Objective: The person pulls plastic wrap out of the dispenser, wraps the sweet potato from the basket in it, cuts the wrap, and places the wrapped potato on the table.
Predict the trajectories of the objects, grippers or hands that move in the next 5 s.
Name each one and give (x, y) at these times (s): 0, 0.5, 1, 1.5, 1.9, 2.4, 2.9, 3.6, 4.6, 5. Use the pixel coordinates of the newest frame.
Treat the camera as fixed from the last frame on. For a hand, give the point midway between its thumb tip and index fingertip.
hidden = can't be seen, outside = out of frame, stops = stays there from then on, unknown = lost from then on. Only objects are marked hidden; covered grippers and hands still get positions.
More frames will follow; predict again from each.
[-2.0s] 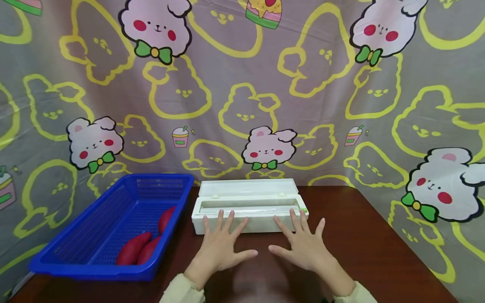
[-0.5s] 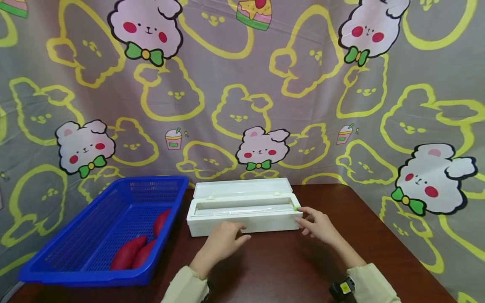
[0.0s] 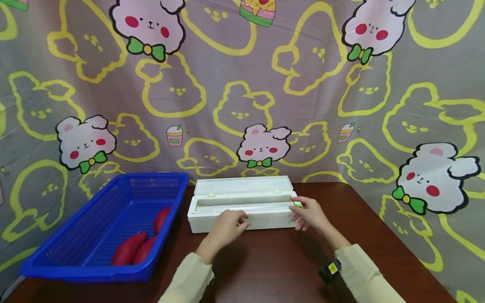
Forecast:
left hand: (249, 222) (231, 210) (218, 211) (217, 211) (215, 211) (215, 204) (218, 206) (208, 207) (210, 200) (210, 194)
right hand: (290, 205) (287, 204) (285, 206) (285, 206) (284, 206) (284, 200) (286, 201) (285, 202) (283, 200) (284, 196)

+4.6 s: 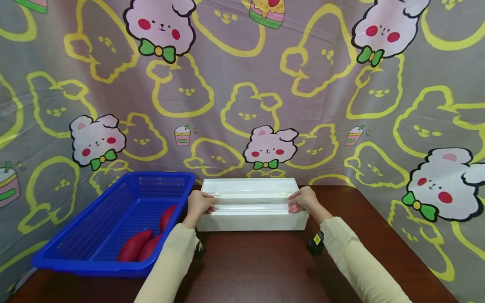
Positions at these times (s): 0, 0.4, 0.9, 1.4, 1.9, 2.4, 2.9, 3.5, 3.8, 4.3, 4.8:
clear plastic wrap: (252, 203) (253, 200) (253, 200) (253, 199) (253, 198) (252, 197) (252, 195) (253, 194) (253, 193) (253, 191) (252, 188)
left hand: (216, 200) (216, 194) (216, 193) (214, 193) (213, 191) (212, 189) (212, 184) (212, 179) (212, 177) (212, 173) (210, 169)
right hand: (289, 202) (289, 198) (289, 196) (291, 195) (292, 193) (293, 190) (294, 185) (294, 181) (295, 179) (295, 177) (296, 172)

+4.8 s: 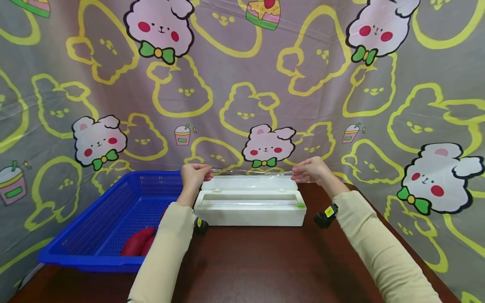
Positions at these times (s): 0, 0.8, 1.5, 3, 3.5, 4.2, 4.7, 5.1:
clear plastic wrap: (251, 185) (250, 181) (250, 179) (248, 173) (247, 171) (247, 168) (247, 166) (246, 164)
left hand: (210, 167) (208, 161) (207, 154) (201, 143) (200, 139) (200, 132) (198, 127) (196, 124)
right hand: (293, 169) (293, 162) (293, 156) (293, 143) (293, 138) (293, 132) (292, 126) (291, 122)

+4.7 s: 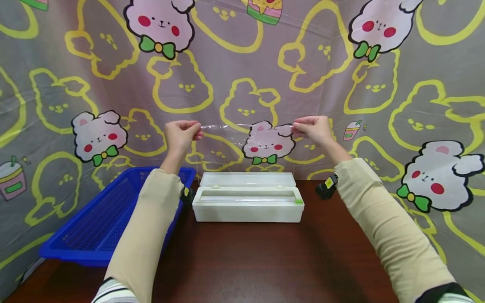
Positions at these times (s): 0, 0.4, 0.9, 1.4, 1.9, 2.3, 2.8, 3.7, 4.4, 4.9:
clear plastic wrap: (247, 162) (246, 161) (247, 158) (247, 162) (245, 168) (248, 193) (250, 243) (248, 255) (248, 258) (248, 260)
left hand: (199, 123) (197, 120) (196, 116) (194, 125) (186, 145) (185, 189) (189, 259) (194, 302) (193, 302) (187, 288)
right hand: (293, 123) (292, 119) (294, 115) (300, 119) (309, 135) (316, 180) (317, 247) (309, 289) (305, 290) (305, 290)

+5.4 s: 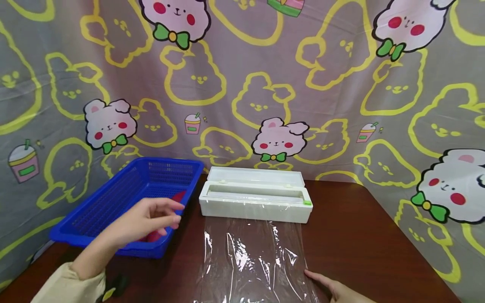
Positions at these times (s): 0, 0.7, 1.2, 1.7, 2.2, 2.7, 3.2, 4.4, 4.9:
red sweet potato: (177, 199) (177, 199) (177, 199) (177, 199) (177, 199) (177, 199) (176, 202) (177, 185) (179, 176)
left hand: (182, 215) (171, 158) (174, 165) (176, 174) (177, 186) (177, 194) (176, 200) (172, 184) (175, 172)

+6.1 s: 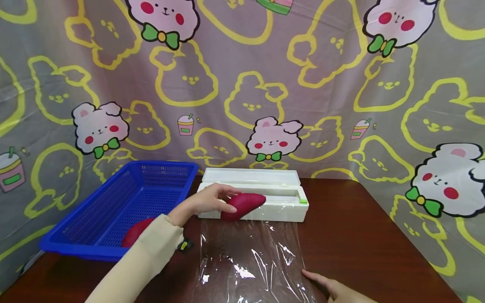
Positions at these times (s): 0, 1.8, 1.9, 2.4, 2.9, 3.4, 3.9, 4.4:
clear plastic wrap: (251, 258) hidden (256, 254) (255, 255) (255, 256) (256, 255) (255, 251) (256, 247)
red sweet potato: (242, 205) (255, 271) (256, 269) stops
left hand: (238, 202) (250, 263) (249, 261) outside outside outside (209, 292) (210, 276)

